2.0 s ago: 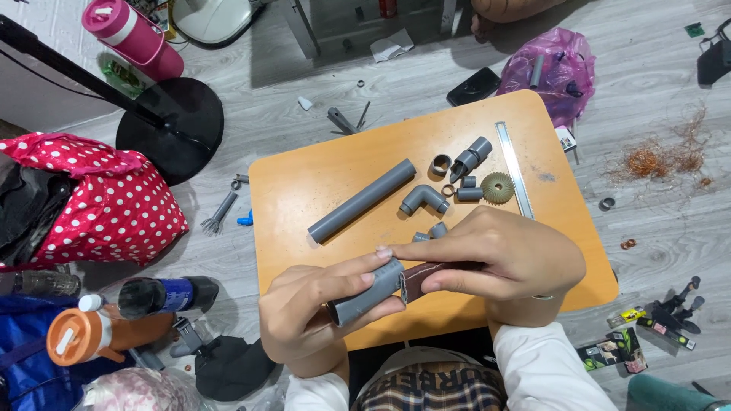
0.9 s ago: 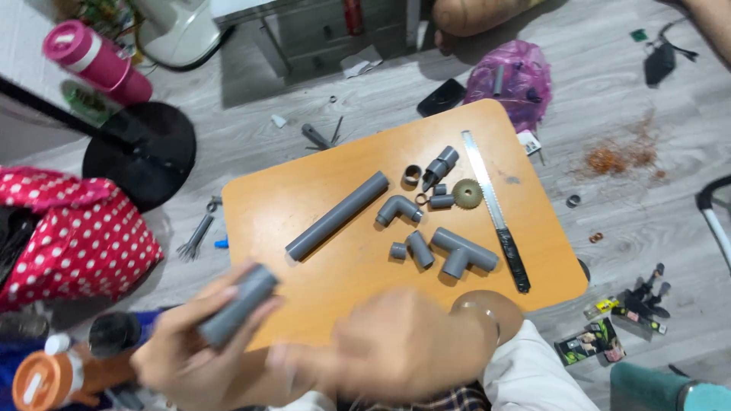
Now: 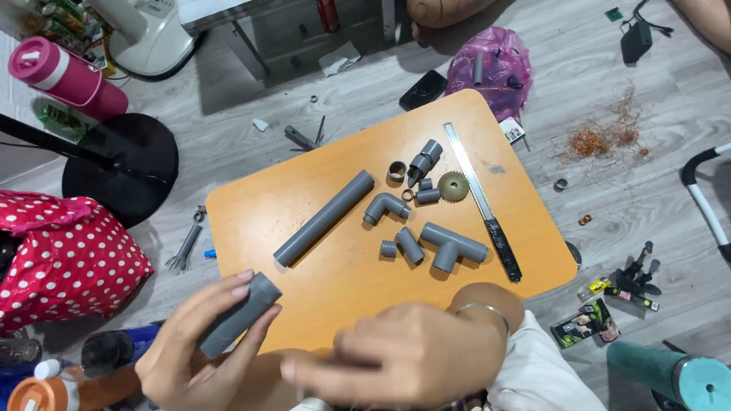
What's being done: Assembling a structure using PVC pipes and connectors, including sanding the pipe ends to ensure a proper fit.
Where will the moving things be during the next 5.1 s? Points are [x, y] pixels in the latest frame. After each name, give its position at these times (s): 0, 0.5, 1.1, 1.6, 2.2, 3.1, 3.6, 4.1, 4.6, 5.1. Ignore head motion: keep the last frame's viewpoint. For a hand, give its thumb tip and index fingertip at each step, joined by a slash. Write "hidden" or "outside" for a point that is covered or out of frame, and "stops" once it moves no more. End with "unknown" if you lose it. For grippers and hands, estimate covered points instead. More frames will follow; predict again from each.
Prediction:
short gray PVC pipe: [240, 315] [285, 295] [303, 291] [302, 286] [308, 282] [286, 295] [286, 294] [280, 290] [275, 292] [270, 288]
brown sandpaper roll: hidden [374, 270] [355, 290] [348, 285] [343, 289] [345, 286] [335, 296] [327, 284] [330, 283] [313, 268]
left hand: [276, 317]/[239, 289] [319, 295]/[285, 265] [325, 290]/[308, 260] [332, 285]/[302, 259] [336, 288]/[312, 257] [344, 304]/[302, 258] [351, 319]/[304, 259] [338, 300]/[291, 272] [337, 301]/[289, 262] [325, 280]/[281, 259]
right hand: [337, 370]/[290, 366] [363, 286]/[372, 236] [349, 306]/[348, 279] [349, 299]/[342, 280] [353, 299]/[342, 284] [344, 291]/[344, 270] [336, 311]/[325, 301] [345, 300]/[328, 281] [339, 298]/[328, 286] [338, 285]/[317, 267]

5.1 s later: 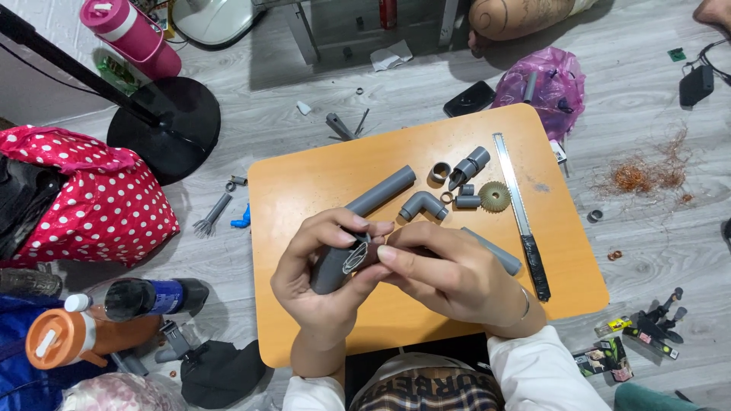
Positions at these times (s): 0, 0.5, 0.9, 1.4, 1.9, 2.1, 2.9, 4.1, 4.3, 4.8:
short gray PVC pipe: [335, 265] [338, 268] [353, 272] [327, 256] [346, 255] [346, 261] [340, 249] [350, 253] [345, 257] [338, 263]
brown sandpaper roll: [371, 253] [387, 259] [384, 255] [395, 239] [406, 263] [391, 265] [384, 256] [364, 273] [372, 265] [379, 268]
left hand: [387, 266]/[348, 239] [397, 275]/[354, 240] [400, 268]/[396, 223] [391, 281]/[324, 238] [283, 278]/[361, 211] [287, 293]/[364, 222] [276, 274]/[361, 219] [400, 288]/[377, 223] [405, 284]/[378, 233] [393, 291]/[355, 253]
right hand: [390, 275]/[379, 253] [396, 273]/[389, 258] [393, 272]/[386, 257] [411, 258]/[405, 234] [405, 269]/[396, 261] [372, 277]/[364, 259] [374, 242]/[357, 245] [381, 281]/[371, 261] [379, 281]/[382, 255] [403, 276]/[400, 196]

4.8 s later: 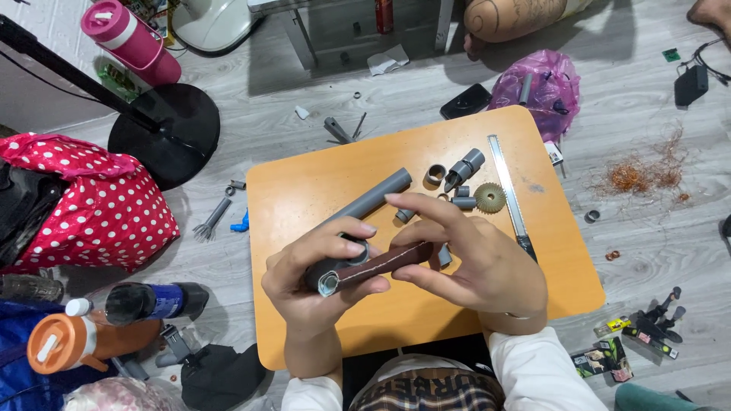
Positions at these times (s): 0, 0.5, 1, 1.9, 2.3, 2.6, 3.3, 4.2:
short gray PVC pipe: [337, 261] [344, 274] [324, 265] [323, 257] [353, 267] [356, 284] [348, 289] [326, 262]
brown sandpaper roll: [377, 266] [374, 283] [358, 278] [366, 264] [358, 291] [367, 299] [372, 308] [427, 263]
left hand: [391, 288]/[353, 251] [396, 301]/[357, 272] [380, 298]/[326, 270] [388, 292]/[311, 205] [387, 296]/[380, 240] [410, 300]/[385, 260] [409, 314]/[370, 259] [395, 297]/[327, 214]
right hand: [401, 274]/[397, 195] [403, 280]/[392, 254] [389, 284]/[387, 253] [388, 277]/[387, 245] [386, 288]/[388, 265] [392, 294]/[393, 265] [399, 312]/[398, 287] [432, 288]/[463, 235]

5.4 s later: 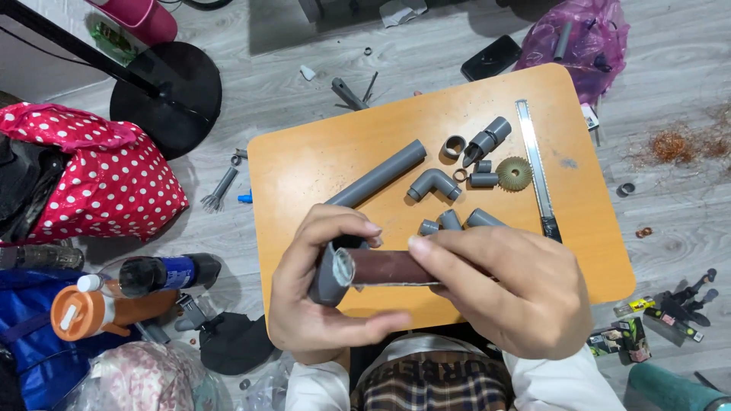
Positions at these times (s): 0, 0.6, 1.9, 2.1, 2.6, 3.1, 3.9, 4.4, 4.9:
short gray PVC pipe: [333, 271] [343, 244] [332, 259] [318, 251] [331, 230] [353, 271] hidden hidden hidden
brown sandpaper roll: [394, 268] [368, 268] [445, 219] [381, 251] [338, 262] [356, 313] [344, 257] [521, 230] [545, 222]
left hand: [411, 315]/[368, 229] [415, 278]/[365, 223] [243, 293]/[344, 192] [230, 230]/[313, 222] [249, 209]/[324, 196] [282, 211]/[338, 264] [303, 199]/[332, 179] [235, 241]/[255, 205] [460, 160]/[472, 125]
right hand: [426, 279]/[418, 244] [405, 284]/[384, 247] [452, 242]/[470, 192] [415, 264]/[404, 225] [356, 313]/[319, 273] [371, 333]/[318, 327] [347, 303]/[315, 260] [507, 268]/[543, 208] [524, 253]/[569, 189]

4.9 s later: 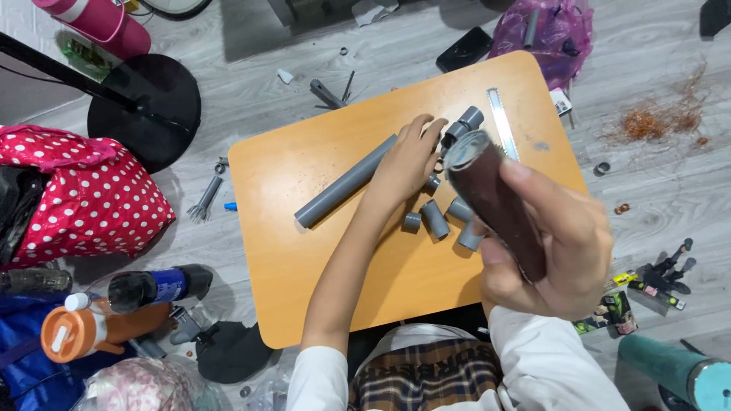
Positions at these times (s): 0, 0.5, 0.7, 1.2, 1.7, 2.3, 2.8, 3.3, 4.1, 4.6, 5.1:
brown sandpaper roll: [498, 205] [513, 197] [506, 203] [505, 200] [473, 187] [451, 229] [405, 246] [343, 289] [311, 241] [336, 225] [460, 177]
angle-cut gray PVC pipe piece: [455, 135] hidden hidden hidden [385, 211] [362, 275] [361, 291] [344, 251] [335, 208] [383, 219] [426, 228]
left hand: [434, 156]/[443, 121] [425, 149]/[433, 143] [441, 152]/[435, 139] [429, 159]/[419, 145] [370, 225]/[372, 186] [339, 276]/[372, 241] [331, 273]/[352, 258] [311, 243]/[332, 232] [311, 232]/[321, 198] [333, 234]/[358, 228] [418, 245]/[414, 222]
right hand: [484, 238]/[515, 172] [507, 231]/[530, 159] [495, 237]/[518, 164] [498, 235]/[512, 163] [466, 223]/[471, 157] [447, 246]/[457, 220] [412, 269]/[402, 235] [345, 275]/[318, 293] [341, 269]/[304, 228] [356, 256]/[323, 196] [469, 206]/[473, 117]

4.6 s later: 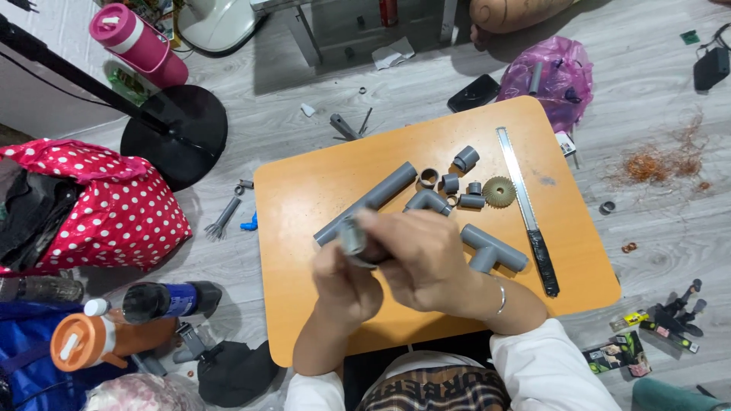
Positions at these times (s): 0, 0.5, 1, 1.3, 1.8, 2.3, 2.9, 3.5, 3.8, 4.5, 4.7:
brown sandpaper roll: [364, 240] [479, 199] [600, 171] [442, 200] [376, 205] [404, 245] [423, 284] [444, 305] [454, 294] [444, 293] [435, 299]
angle-cut gray PVC pipe piece: [405, 236] [444, 247] [411, 297] [358, 266] [370, 225] [435, 255] [510, 304] [494, 304] [494, 309] [477, 301] [468, 300]
left hand: [358, 250]/[381, 245] [436, 263]/[435, 240] [385, 278]/[408, 274] [355, 282]/[383, 261] [365, 231]/[394, 230] [405, 253]/[421, 240] [437, 289]/[422, 268] [437, 302]/[432, 272] [436, 317]/[442, 275] [435, 285]/[445, 274] [423, 292]/[436, 262]
right hand: [382, 269]/[353, 214] [488, 225]/[491, 149] [618, 215]/[576, 145] [452, 233]/[454, 200] [394, 215]/[381, 179] [424, 262]/[435, 246] [504, 315]/[506, 289] [474, 304]/[471, 300] [481, 298]/[477, 289] [468, 303]/[476, 292] [450, 305]/[458, 282]

